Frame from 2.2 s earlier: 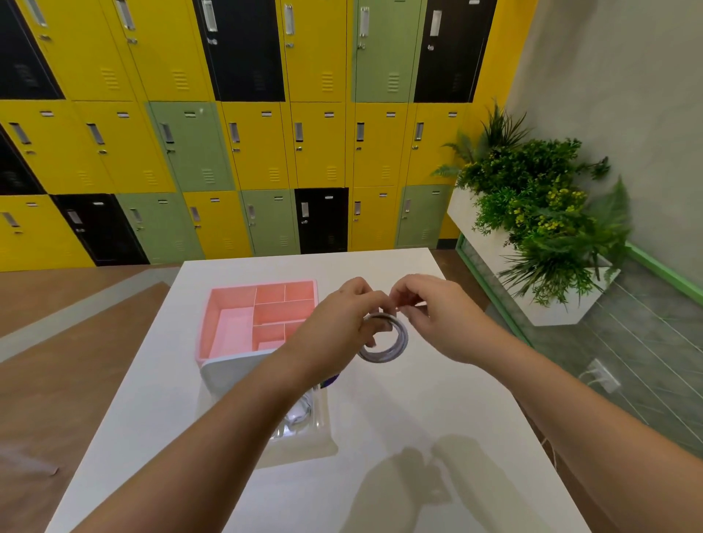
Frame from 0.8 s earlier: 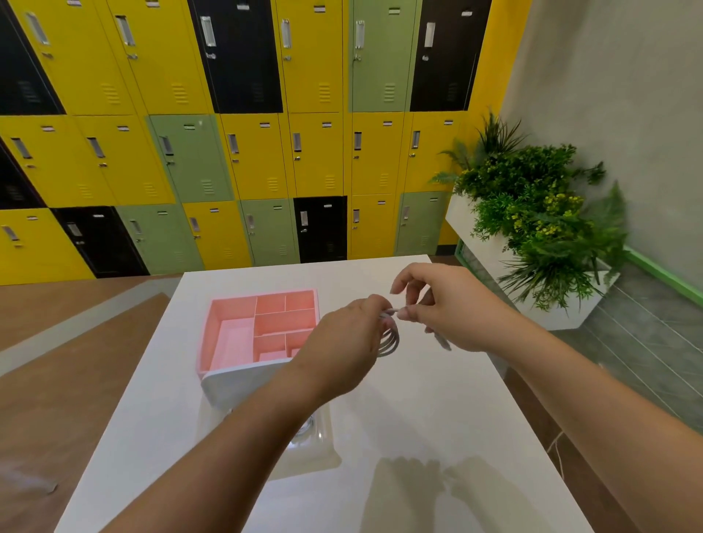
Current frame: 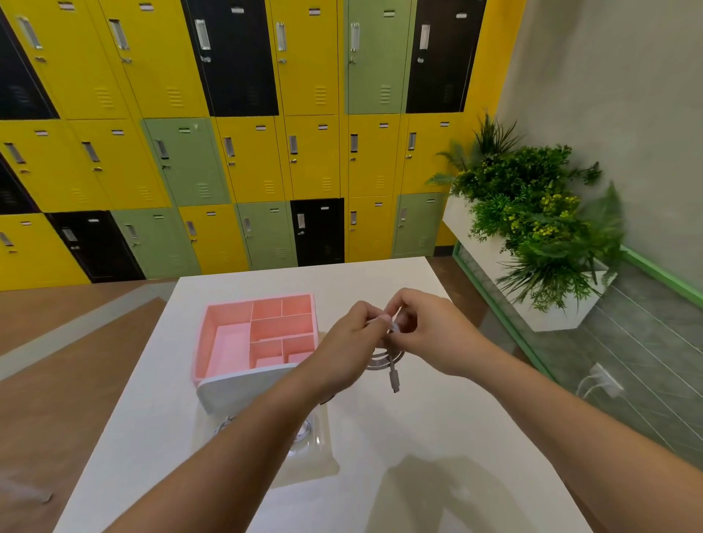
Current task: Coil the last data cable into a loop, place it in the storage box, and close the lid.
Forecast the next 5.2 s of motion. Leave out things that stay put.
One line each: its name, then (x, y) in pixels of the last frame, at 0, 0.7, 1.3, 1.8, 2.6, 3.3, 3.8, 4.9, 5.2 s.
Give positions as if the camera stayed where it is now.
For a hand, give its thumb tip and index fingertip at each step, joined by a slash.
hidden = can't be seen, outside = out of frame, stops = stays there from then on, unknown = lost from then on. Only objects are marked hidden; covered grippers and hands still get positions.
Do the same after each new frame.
coiled white data cable: (383, 349) (397, 358) (395, 357) (399, 359) (389, 354) (381, 350) (378, 355) (379, 347) (376, 340)
left hand: (385, 317)/(392, 323) (408, 324)/(395, 334) (397, 329)/(397, 331) (399, 329)/(403, 331) (392, 324)/(392, 332) (384, 322)/(374, 327) (379, 324)/(378, 334) (370, 323)/(376, 308) (371, 317)/(381, 313)
right hand: (382, 334)/(385, 320) (401, 344)/(399, 320) (399, 336)/(403, 319) (400, 350)/(392, 357) (402, 328)/(397, 338) (402, 339)/(388, 343) (391, 350)/(393, 343) (391, 344)/(397, 332) (395, 340)/(394, 328)

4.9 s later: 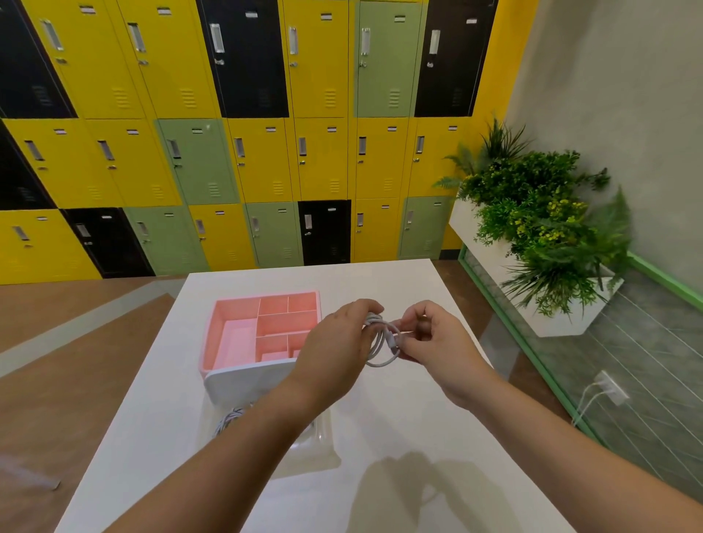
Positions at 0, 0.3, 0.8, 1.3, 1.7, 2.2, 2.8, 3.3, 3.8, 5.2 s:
coiled white data cable: (381, 342) (379, 335) (373, 332) (368, 326) (369, 330) (373, 326) (374, 327) (371, 326) (366, 335) (399, 339)
left hand: (373, 318)/(379, 304) (375, 313)/(384, 309) (372, 310)/(382, 305) (362, 300)/(373, 304) (365, 301)/(379, 298) (366, 298)/(383, 305) (367, 299)/(380, 303) (366, 301)/(379, 308) (363, 300)/(369, 320) (393, 339)/(394, 342)
right hand: (394, 339)/(399, 327) (397, 335)/(396, 324) (397, 321)/(388, 321) (385, 329)/(389, 330) (376, 346)/(379, 323) (387, 334)/(379, 327) (382, 338)/(384, 332) (381, 332)/(376, 326) (386, 316)/(373, 324) (402, 332)/(402, 327)

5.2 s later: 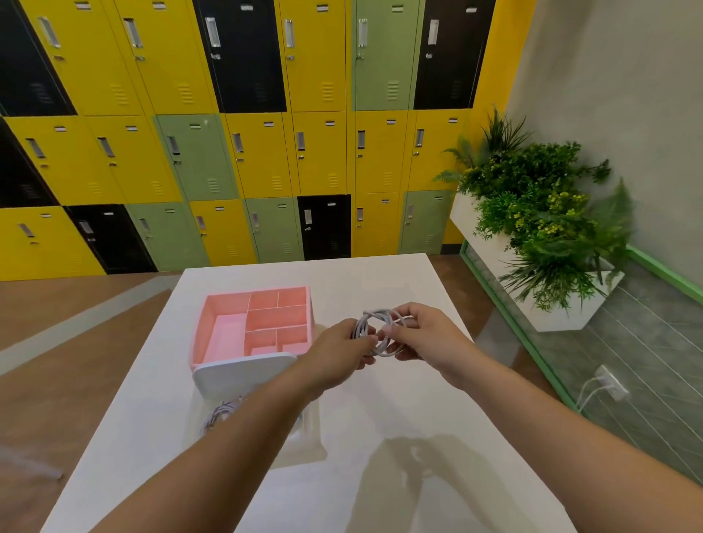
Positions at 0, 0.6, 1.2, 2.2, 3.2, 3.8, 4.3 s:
coiled white data cable: (380, 333) (421, 324) (430, 330) (279, 325) (228, 346) (268, 400) (277, 409)
left hand: (374, 333)/(376, 336) (404, 328)/(406, 322) (417, 329)/(419, 321) (289, 333)/(298, 304) (235, 337)/(239, 326) (241, 417)/(251, 397) (245, 430)/(259, 401)
right hand: (383, 326)/(383, 321) (431, 311)/(417, 317) (429, 332)/(425, 330) (291, 330)/(293, 324) (247, 348)/(251, 344) (287, 404)/(287, 405) (294, 407)/(296, 391)

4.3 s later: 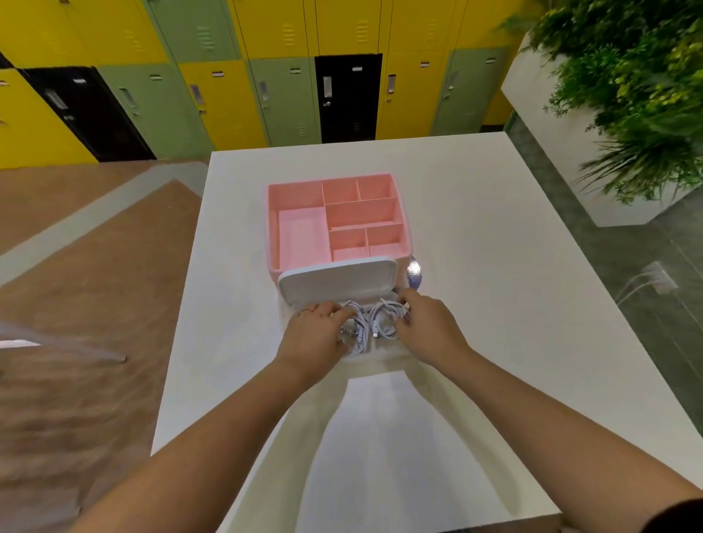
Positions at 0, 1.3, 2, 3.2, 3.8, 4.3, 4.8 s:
coiled white data cable: (388, 320) (376, 323) (379, 325) (373, 325) (379, 329) stops
white storage box lid: (338, 281) (338, 281) (338, 281) (338, 281) (341, 280) (338, 284) (340, 314)
left hand: (346, 340)/(354, 309) (349, 337)/(353, 302) (346, 333)/(352, 303) (346, 338)/(359, 300) (328, 309)/(332, 292) (285, 301)/(288, 292) (292, 340)/(292, 320)
right hand: (400, 316)/(396, 298) (386, 333)/(364, 301) (397, 318)/(382, 313) (364, 324)/(371, 300) (403, 273)/(397, 265) (377, 278)/(379, 270) (386, 314)/(400, 319)

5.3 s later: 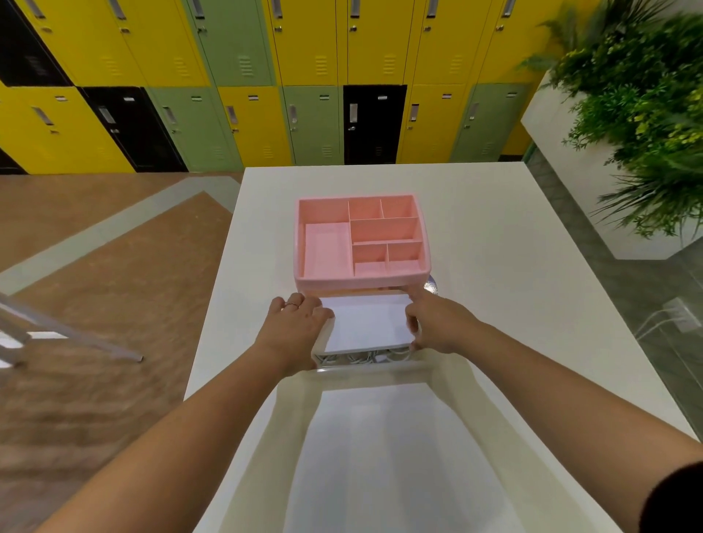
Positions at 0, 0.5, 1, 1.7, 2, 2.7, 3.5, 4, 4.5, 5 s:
left hand: (317, 360)/(327, 307) (332, 358)/(332, 311) (342, 355)/(333, 311) (333, 348)/(337, 304) (327, 364)/(340, 304) (335, 360)/(342, 296) (331, 366)/(342, 299) (321, 363)/(336, 297) stops
right hand: (411, 349)/(418, 333) (399, 337)/(412, 325) (401, 327)/(415, 316) (408, 344)/(395, 299) (407, 347)/(395, 298) (411, 347)/(393, 289) (407, 348)/(395, 290) (409, 333)/(392, 289) (417, 356)/(396, 292) (414, 355)/(396, 294)

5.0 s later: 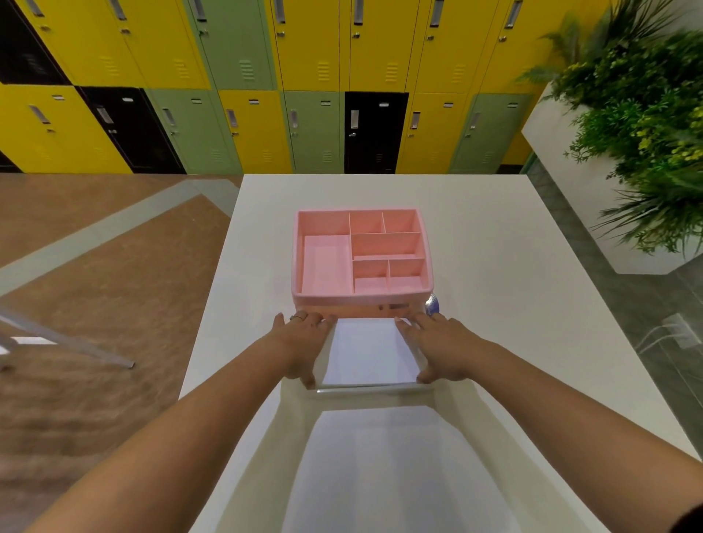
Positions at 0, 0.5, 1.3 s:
left hand: (314, 385)/(332, 308) (318, 380)/(330, 308) (313, 353)/(327, 316)
right hand: (415, 376)/(396, 311) (419, 375)/(397, 312) (410, 358)/(398, 313)

